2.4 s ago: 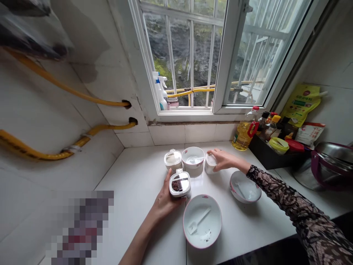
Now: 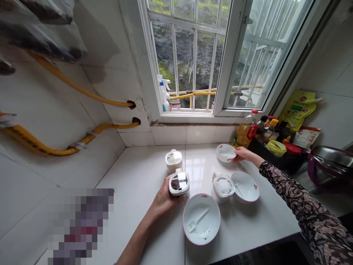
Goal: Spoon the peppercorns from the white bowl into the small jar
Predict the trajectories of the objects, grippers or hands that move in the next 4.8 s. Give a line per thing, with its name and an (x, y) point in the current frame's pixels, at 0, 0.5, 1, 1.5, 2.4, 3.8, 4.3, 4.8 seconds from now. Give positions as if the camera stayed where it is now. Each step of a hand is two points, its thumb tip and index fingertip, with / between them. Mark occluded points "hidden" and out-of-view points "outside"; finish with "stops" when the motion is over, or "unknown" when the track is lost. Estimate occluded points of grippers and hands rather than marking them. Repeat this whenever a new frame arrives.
small jar of peppercorns: (179, 183) (179, 183) (180, 183) (180, 184) (175, 182) (159, 174) stops
small jar of cream-colored seasoning: (174, 160) (174, 160) (188, 157) (201, 155) (208, 156) stops
white pink-rimmed bowl with dark specks: (201, 219) (201, 219) (201, 219) (201, 219) (202, 219) (186, 159) stops
left hand: (181, 196)/(177, 175) (181, 197)/(176, 176) (181, 198)/(177, 175) (181, 197)/(177, 175) (179, 193)/(170, 175) (168, 183)/(154, 171) stops
right hand: (232, 155)/(230, 155) (217, 145)/(218, 141) unknown

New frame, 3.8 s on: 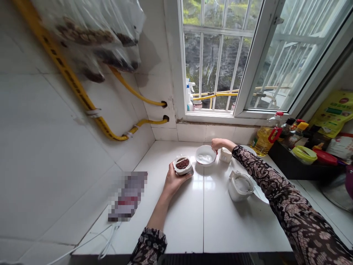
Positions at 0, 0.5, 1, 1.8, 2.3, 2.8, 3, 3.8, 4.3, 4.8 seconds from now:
small jar of peppercorns: (183, 166) (184, 166) (184, 166) (183, 154) stops
small clear-lidded jar of white granules: (241, 187) (241, 187) (241, 187) (241, 187) (241, 187) (241, 187) (241, 187) (233, 192) (224, 190) (204, 192)
small jar of cream-colored seasoning: (226, 155) (226, 155) (226, 155) (230, 156) (237, 159) stops
white pink-rimmed bowl: (261, 194) (261, 194) (261, 194) (261, 194) (261, 194) (262, 188) (261, 189) (259, 191) (249, 194) (233, 200)
left hand: (189, 174)/(179, 162) (190, 175)/(179, 162) (190, 175)/(179, 162) (188, 163)/(180, 150) (187, 161)/(179, 148) (223, 168)/(227, 165) (232, 172)/(233, 171) (227, 177)/(225, 180) (214, 183)/(210, 193) (195, 180)/(190, 189)

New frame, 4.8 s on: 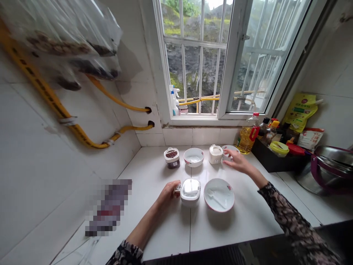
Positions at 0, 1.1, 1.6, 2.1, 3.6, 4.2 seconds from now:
white bowl with pink pattern: (229, 151) (229, 151) (230, 154) (229, 160) stops
small white plastic spoon: (217, 199) (217, 199) (217, 199) (217, 199) (216, 182) (219, 186)
left hand: (181, 182)/(177, 191) (185, 166)/(185, 163) (169, 163)/(160, 149) unknown
right hand: (222, 163)/(221, 152) (224, 151)/(224, 140) (237, 155)/(234, 155) (239, 160)/(234, 158) (221, 190)/(221, 193) (223, 188)/(222, 192)

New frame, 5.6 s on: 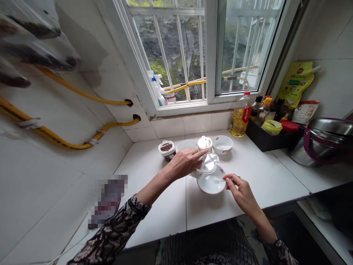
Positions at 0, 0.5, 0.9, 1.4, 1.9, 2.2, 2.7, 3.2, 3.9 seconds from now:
small clear-lidded jar of white granules: (205, 163) (207, 171) (201, 166) (198, 165) (193, 161) (192, 157) (191, 151) (192, 155) (191, 160)
small white plastic spoon: (221, 181) (222, 175) (219, 173) (215, 172) (211, 170) hidden hidden hidden hidden
left hand: (199, 159)/(206, 151) (214, 167)/(220, 165) (217, 180)/(224, 179) (215, 182)/(222, 183) (211, 178)/(220, 180) (211, 173)/(219, 175) (208, 164)/(216, 167) (211, 167)/(216, 168) (212, 170)/(213, 171)
right hand: (226, 178)/(222, 181) (228, 170)/(224, 174) (224, 171)/(221, 174) (219, 172)/(217, 176) (217, 171)/(216, 175) (217, 167)/(219, 176) (216, 162)/(216, 173) (219, 160)/(219, 168) (187, 153)/(198, 156)

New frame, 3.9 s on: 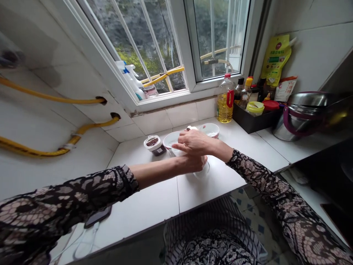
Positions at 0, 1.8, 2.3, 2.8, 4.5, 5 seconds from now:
small clear-lidded jar of white granules: (180, 151) (180, 155) (180, 148) (188, 155) (189, 156) (192, 157)
left hand: (199, 157)/(201, 158) (203, 163)/(205, 155) (199, 158)/(201, 156) (197, 147)/(201, 147) (202, 157)/(198, 152) (209, 147)/(209, 141)
right hand: (167, 143)/(181, 146) (158, 147)/(176, 148) (170, 127)/(180, 137) (203, 120)/(202, 131) (208, 156)/(205, 148) (165, 132)/(171, 135)

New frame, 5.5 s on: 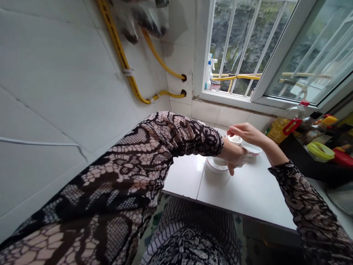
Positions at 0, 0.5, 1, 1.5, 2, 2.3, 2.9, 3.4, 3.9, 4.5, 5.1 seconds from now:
small clear-lidded jar of white granules: (222, 159) (221, 158) (222, 159) (219, 155) (219, 148) (219, 144) (215, 143) (212, 143) (216, 145) (215, 144) (219, 147)
small white plastic spoon: hidden hidden hidden hidden (231, 164) (226, 164) (230, 163) (231, 158) (225, 152) stops
right hand: (227, 129)/(229, 137) (253, 161)/(248, 161) (241, 150)/(239, 155) (225, 161)/(226, 158) (229, 167)/(230, 158) (230, 165)/(229, 165) (234, 166)/(229, 167) (235, 162)/(230, 159) (228, 155)/(222, 155) (232, 156)/(229, 157) (231, 153)/(225, 156)

